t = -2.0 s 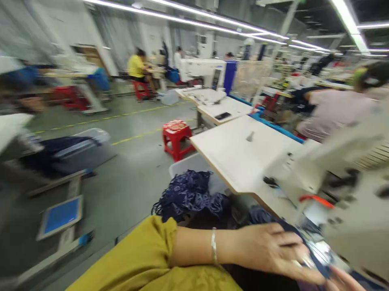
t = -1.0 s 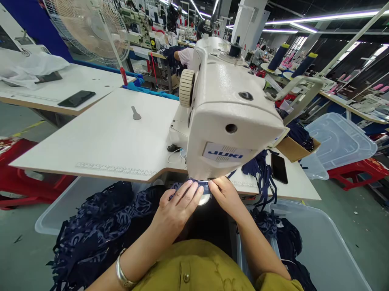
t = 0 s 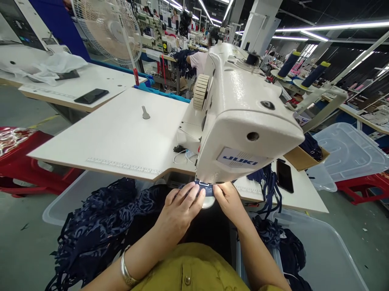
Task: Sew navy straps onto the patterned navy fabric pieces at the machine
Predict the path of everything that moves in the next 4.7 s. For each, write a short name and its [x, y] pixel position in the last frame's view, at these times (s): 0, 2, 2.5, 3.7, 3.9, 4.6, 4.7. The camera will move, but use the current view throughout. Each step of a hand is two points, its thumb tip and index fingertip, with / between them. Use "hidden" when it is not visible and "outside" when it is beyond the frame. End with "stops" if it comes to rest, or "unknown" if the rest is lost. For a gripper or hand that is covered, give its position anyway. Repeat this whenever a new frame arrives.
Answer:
patterned navy fabric piece: [202, 189] [234, 218] [210, 219] [208, 230] [212, 230] [206, 225] [206, 227]
left hand: [192, 205]/[205, 193] [97, 198]/[97, 196] [162, 191]/[165, 196] [202, 220]/[206, 214] [205, 222]/[209, 209] [200, 222]/[203, 212] [205, 225]/[206, 218]
right hand: [216, 185]/[216, 195] [297, 195]/[300, 196] [227, 209]/[224, 205] [217, 213]/[210, 211] [223, 207]/[219, 207] [211, 216]/[208, 216] [209, 218]/[205, 218]

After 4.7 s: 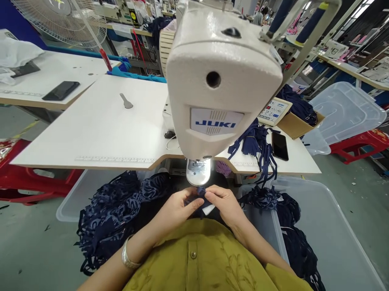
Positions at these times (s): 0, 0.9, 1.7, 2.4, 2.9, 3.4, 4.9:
patterned navy fabric piece: [203, 202] [201, 201] [202, 167] [197, 169] [195, 167] [193, 166] [195, 207]
left hand: [202, 200]/[203, 194] [202, 202]/[202, 203] [198, 178]/[198, 172] [202, 184]/[206, 173] [204, 181]/[206, 169] [203, 180]/[206, 168] unknown
right hand: [205, 194]/[201, 194] [208, 197]/[208, 198] [204, 172]/[206, 172] [209, 158]/[209, 161] [206, 154]/[202, 156] unknown

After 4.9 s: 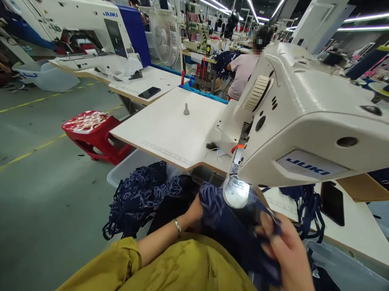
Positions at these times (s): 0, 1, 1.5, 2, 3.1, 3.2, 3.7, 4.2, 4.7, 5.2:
patterned navy fabric piece: [234, 226] [293, 246] [317, 261] [317, 261] hidden hidden hidden hidden hidden hidden
patterned navy fabric piece: hidden hidden [248, 223] [224, 212] [246, 217] [244, 219] [241, 216] stops
right hand: [263, 228]/[262, 239] [288, 247]/[284, 241] [252, 241]/[246, 234] [231, 228]/[229, 210] [242, 202]/[247, 207] [244, 199]/[249, 201] [250, 189]/[244, 187] [251, 186]/[244, 189] [251, 186]/[245, 191] [250, 186]/[245, 193]

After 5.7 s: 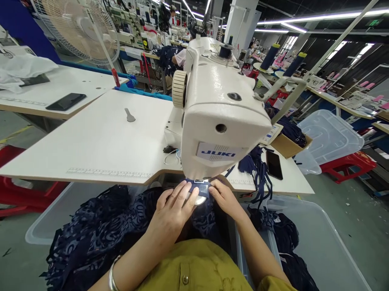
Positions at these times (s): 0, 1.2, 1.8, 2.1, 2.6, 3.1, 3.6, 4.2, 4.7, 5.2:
patterned navy fabric piece: [204, 210] [209, 216] [205, 215] [205, 210] [204, 209] [203, 214] [207, 206] [206, 204] [207, 203] [204, 200]
navy strap: hidden hidden hidden hidden hidden [241, 184] [225, 174] [218, 178] [217, 178] [207, 183]
left hand: [193, 203]/[198, 190] [191, 208]/[204, 194] [188, 205]/[200, 191] [185, 204]/[198, 190] [182, 204]/[200, 190] [185, 205]/[198, 196] [203, 212]/[201, 193] [193, 210]/[205, 204] [190, 209]/[205, 200] [196, 208]/[208, 197]
right hand: [209, 188]/[209, 191] [209, 180]/[210, 180] [209, 179]/[210, 181] [211, 177]/[210, 179] [232, 168]/[233, 169] [246, 176]/[241, 179] [216, 176]/[210, 180] [206, 183]/[208, 183] [206, 183]/[207, 183] [210, 179]/[208, 178]

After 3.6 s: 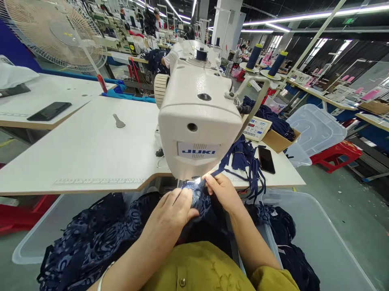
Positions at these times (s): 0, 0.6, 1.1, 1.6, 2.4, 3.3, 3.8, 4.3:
navy strap: [216, 172] [210, 177] [209, 177] [200, 183] hidden hidden hidden hidden
left hand: [196, 212]/[194, 193] [186, 211]/[198, 204] [183, 210]/[198, 200] [189, 208]/[200, 197] [198, 200]/[197, 189] [198, 199]/[194, 187] [197, 202]/[195, 189] [197, 201]/[197, 189]
right hand: [207, 175]/[202, 180] [199, 183]/[201, 183] [198, 183]/[200, 183] [202, 178]/[200, 178] [197, 174]/[193, 178] [194, 172]/[190, 169] [192, 171]/[189, 167] unknown

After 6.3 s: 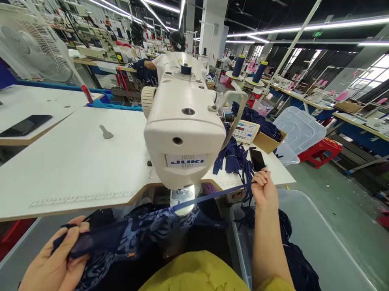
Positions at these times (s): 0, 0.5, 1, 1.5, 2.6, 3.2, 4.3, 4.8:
patterned navy fabric piece: [137, 234] [179, 235] [176, 240] [181, 242] [179, 232] [179, 239] [182, 233] [184, 233]
navy strap: [204, 198] [190, 214] [183, 225] hidden [199, 205] [211, 226] [200, 205] [194, 199]
left hand: [89, 222]/[83, 223] [179, 220]/[182, 214] [179, 223]/[181, 224] [178, 231]/[188, 230] [186, 225]/[182, 229] [184, 228]/[184, 232] [186, 226]/[183, 226] [185, 222]/[182, 224]
right hand: [264, 166]/[264, 170] [192, 215]/[188, 212] [187, 225]/[185, 228] [191, 224]/[188, 232] [191, 229]/[190, 218] [193, 223]/[195, 227] [191, 215]/[191, 215] [193, 205]/[190, 214]

